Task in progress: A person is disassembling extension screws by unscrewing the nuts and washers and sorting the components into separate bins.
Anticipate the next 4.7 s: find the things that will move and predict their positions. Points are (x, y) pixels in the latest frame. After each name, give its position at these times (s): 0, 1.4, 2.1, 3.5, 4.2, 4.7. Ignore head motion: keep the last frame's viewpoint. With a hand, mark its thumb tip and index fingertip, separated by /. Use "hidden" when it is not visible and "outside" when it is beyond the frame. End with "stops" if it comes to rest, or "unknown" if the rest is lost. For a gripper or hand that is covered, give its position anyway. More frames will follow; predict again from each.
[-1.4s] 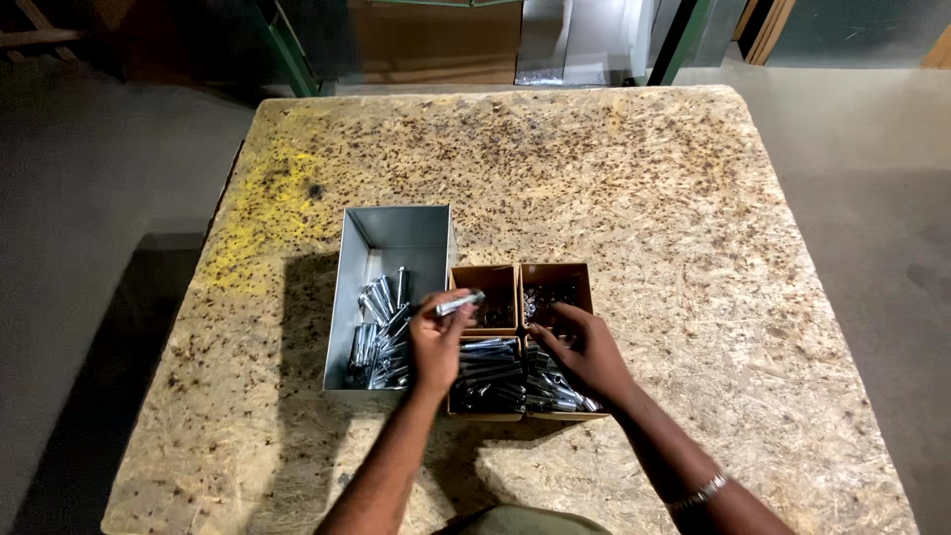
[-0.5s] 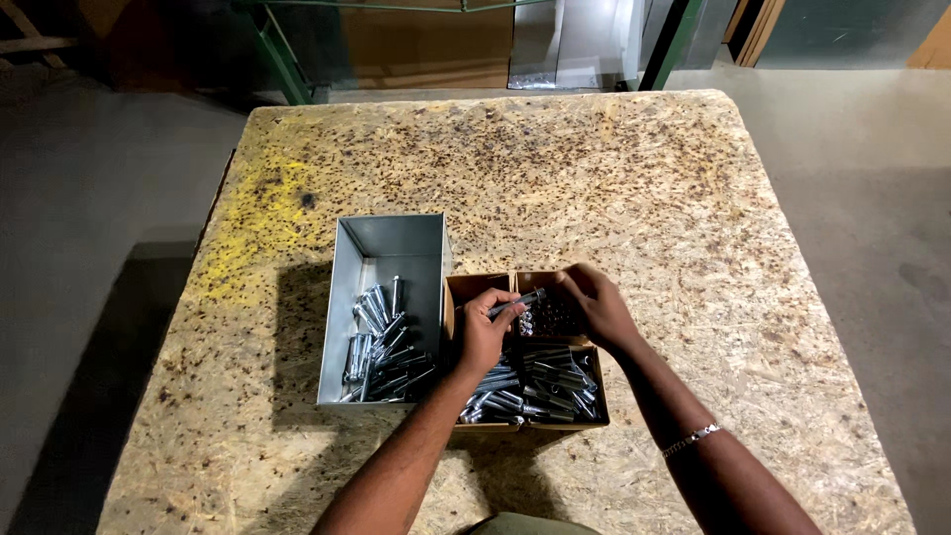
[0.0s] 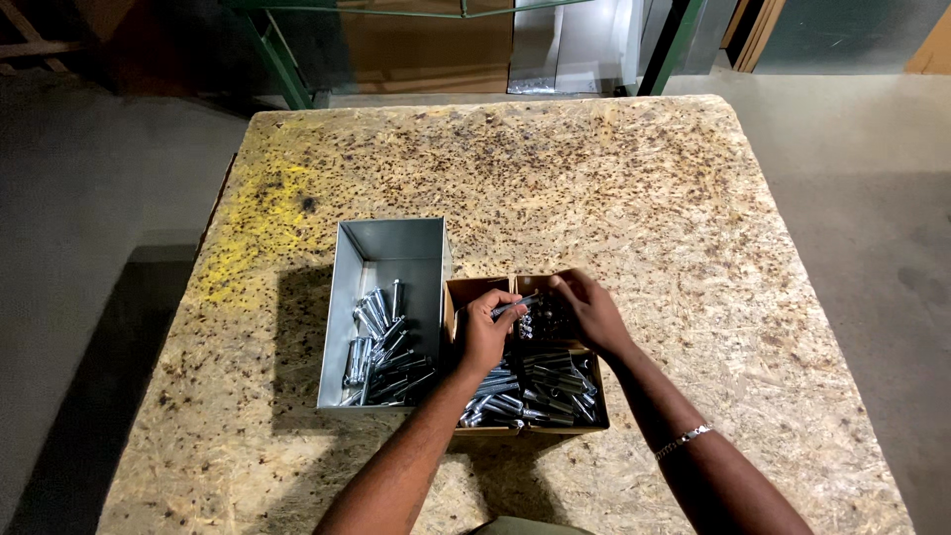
silver expansion screw with sleeve: (514, 306) (479, 371) hidden hidden hidden hidden
left hand: (528, 308)/(523, 300) (487, 389)/(485, 379) (400, 351)/(393, 344) (403, 316)/(402, 309) (406, 328)/(399, 313) (495, 314)/(486, 309)
right hand: (550, 280)/(547, 276) (571, 386)/(567, 363) (569, 398)/(566, 364) (576, 383)/(568, 370) (573, 373)/(569, 361) (538, 295)/(531, 306)

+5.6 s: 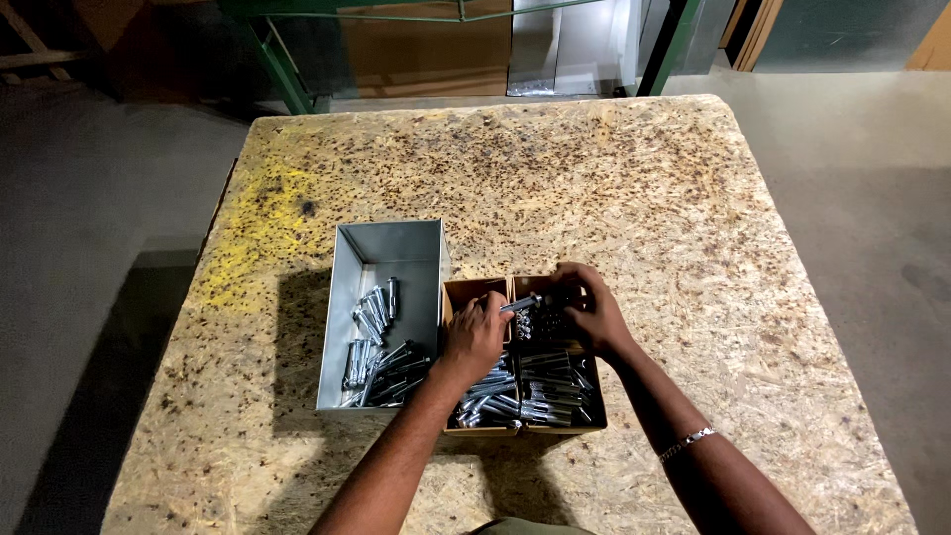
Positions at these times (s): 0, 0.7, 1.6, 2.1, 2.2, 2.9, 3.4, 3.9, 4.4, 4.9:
silver expansion screw with sleeve: (520, 303) (458, 312) (484, 359) (460, 349) (460, 349) hidden hidden hidden hidden hidden
silver expansion screw with sleeve: (394, 296) (394, 296) (394, 296) (394, 296) (394, 296) (383, 283) (513, 319) (528, 311) (507, 306) (470, 326)
left hand: (513, 314)/(500, 312) (449, 324)/(446, 325) (463, 376)/(475, 363) (389, 337)/(376, 325) (393, 318)/(382, 310) (385, 304)/(378, 310) (495, 330)/(498, 323) (510, 319)/(509, 315) (495, 317)/(497, 313) (455, 340)/(457, 322)
right hand: (556, 315)/(551, 284) (476, 294)/(478, 281) (573, 385)/(566, 372) (571, 386)/(565, 368) (564, 383)/(561, 363) (565, 367)/(559, 350) (536, 302)/(531, 304) (559, 290)/(552, 292) (525, 294)/(526, 292) (492, 323)/(489, 316)

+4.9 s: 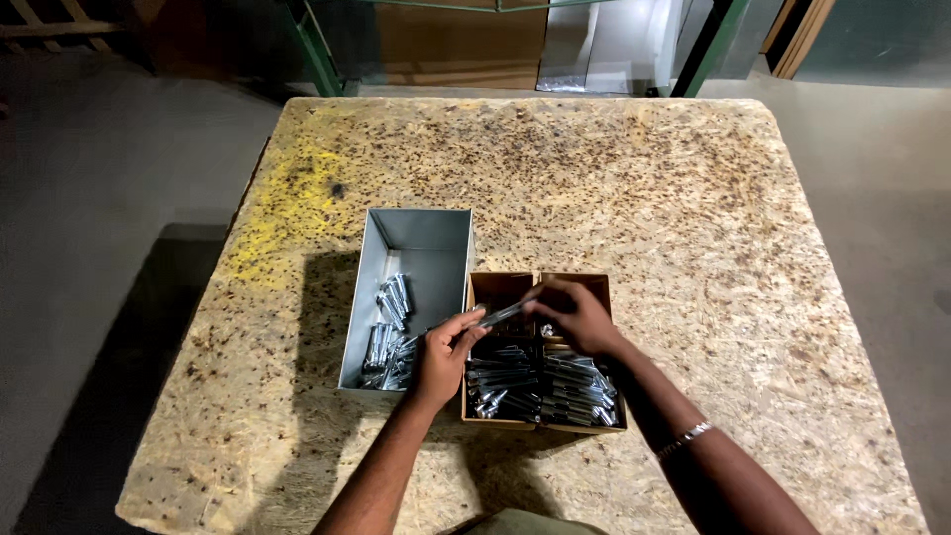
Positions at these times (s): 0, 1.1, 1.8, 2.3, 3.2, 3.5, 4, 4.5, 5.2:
silver expansion screw with sleeve: hidden hidden hidden hidden (510, 310) (542, 304) stops
left hand: (483, 329)/(486, 312) (465, 355)/(461, 367) (480, 365)/(478, 350) (417, 306)/(402, 300) (483, 325)/(487, 318) (526, 311)/(526, 304) (530, 303)/(529, 299) stops
right hand: (522, 315)/(518, 308) (599, 402)/(596, 390) (598, 414)/(590, 382) (585, 399)/(594, 365) (569, 311)/(563, 311) (569, 288)/(569, 307) (576, 283)/(582, 282) (573, 286)/(573, 295) (559, 281)/(558, 281)

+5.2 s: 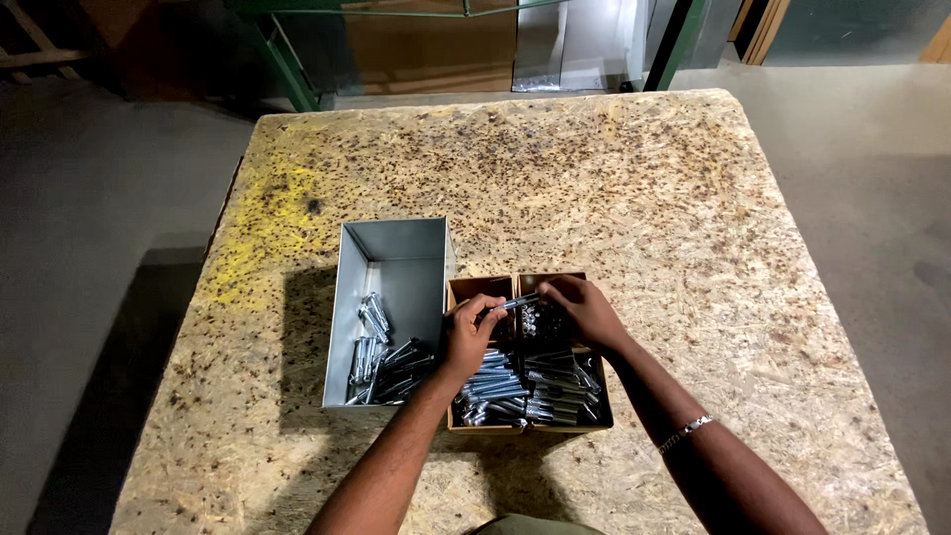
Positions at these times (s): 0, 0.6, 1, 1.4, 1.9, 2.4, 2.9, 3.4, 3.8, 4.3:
silver expansion screw with sleeve: (517, 302) (461, 306) (471, 340) (481, 360) hidden hidden hidden hidden hidden hidden
silver expansion screw with sleeve: hidden hidden hidden hidden hidden hidden (400, 297) (405, 299) (516, 292) (539, 290)
thin threaded inner bolt: hidden hidden (492, 328) (570, 335) (597, 361) (592, 378) (590, 376) hidden hidden hidden
left hand: (507, 307)/(506, 304) (445, 323)/(447, 315) (458, 350)/(461, 339) (467, 374)/(472, 368) (414, 354)/(409, 343) (390, 322)/(375, 314) (390, 313)/(384, 299) (407, 306)/(405, 305) (502, 300)/(503, 294) (536, 298)/(534, 290)
right hand: (535, 283)/(535, 283) (485, 288)/(485, 283) (494, 328)/(496, 330) (572, 345)/(571, 330) (611, 381)/(610, 363) (593, 394)/(598, 382) (610, 367)/(605, 362) (581, 344)/(578, 344) (535, 286)/(533, 287) (556, 278)/(552, 286)

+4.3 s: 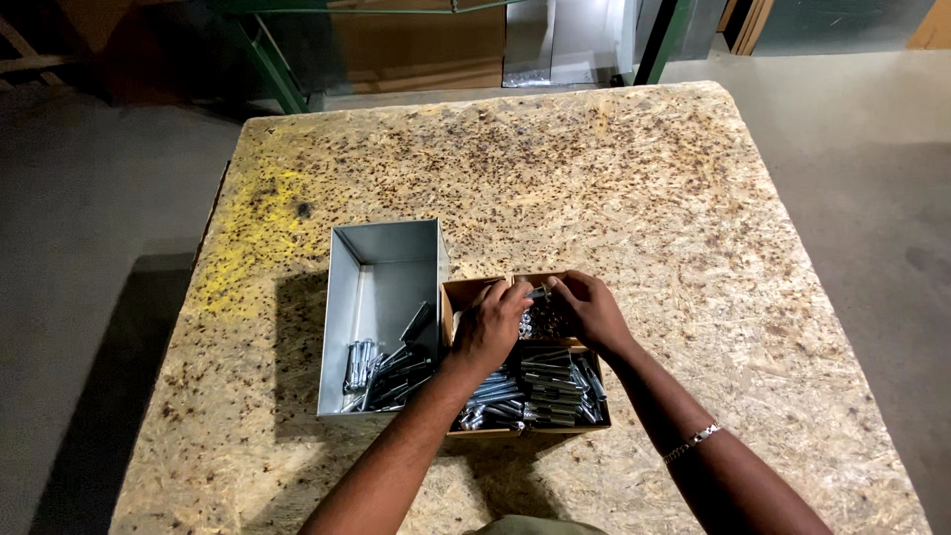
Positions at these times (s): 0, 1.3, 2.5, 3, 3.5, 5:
silver expansion screw with sleeve: (533, 293) (497, 291) (481, 359) hidden hidden hidden
silver expansion screw with sleeve: (415, 320) (415, 320) (415, 320) (415, 320) (398, 289) (523, 299)
left hand: (531, 301)/(529, 292) (497, 303)/(499, 295) (462, 370)/(474, 359) (399, 339)/(404, 335) (403, 309)/(397, 304) (515, 308)/(513, 302)
right hand: (551, 280)/(546, 288) (507, 279)/(510, 277) (599, 399)/(600, 382) (600, 392)/(599, 376) (598, 364)/(600, 352) (543, 289)/(548, 274)

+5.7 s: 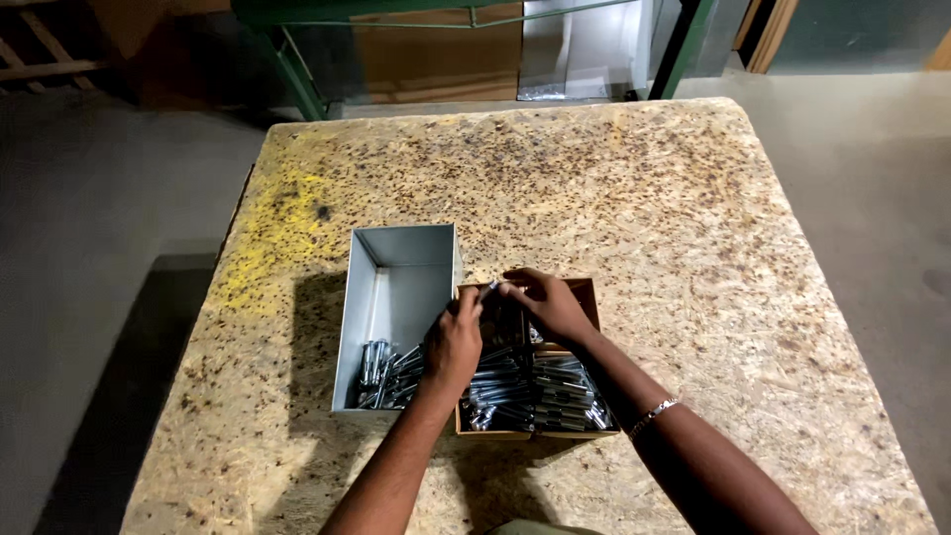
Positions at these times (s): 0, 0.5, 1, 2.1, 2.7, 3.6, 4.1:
silver expansion screw with sleeve: (487, 290) (498, 333) (490, 359) hidden hidden hidden hidden
silver expansion screw with sleeve: hidden hidden hidden (441, 303) (551, 303) (546, 294) (483, 292)
thin threaded inner bolt: hidden (549, 307) (598, 379) hidden hidden hidden hidden
left hand: (477, 309)/(478, 303) (481, 348)/(484, 340) (480, 376)/(479, 360) (441, 307)/(436, 299) (549, 309)/(549, 301) (543, 300)/(544, 296) (475, 297)/(474, 286)
right hand: (499, 289)/(500, 279) (556, 310)/(553, 305) (608, 398)/(608, 379) (593, 360)/(595, 351) (561, 291)/(560, 299) (559, 278)/(556, 289) (500, 290)/(503, 277)

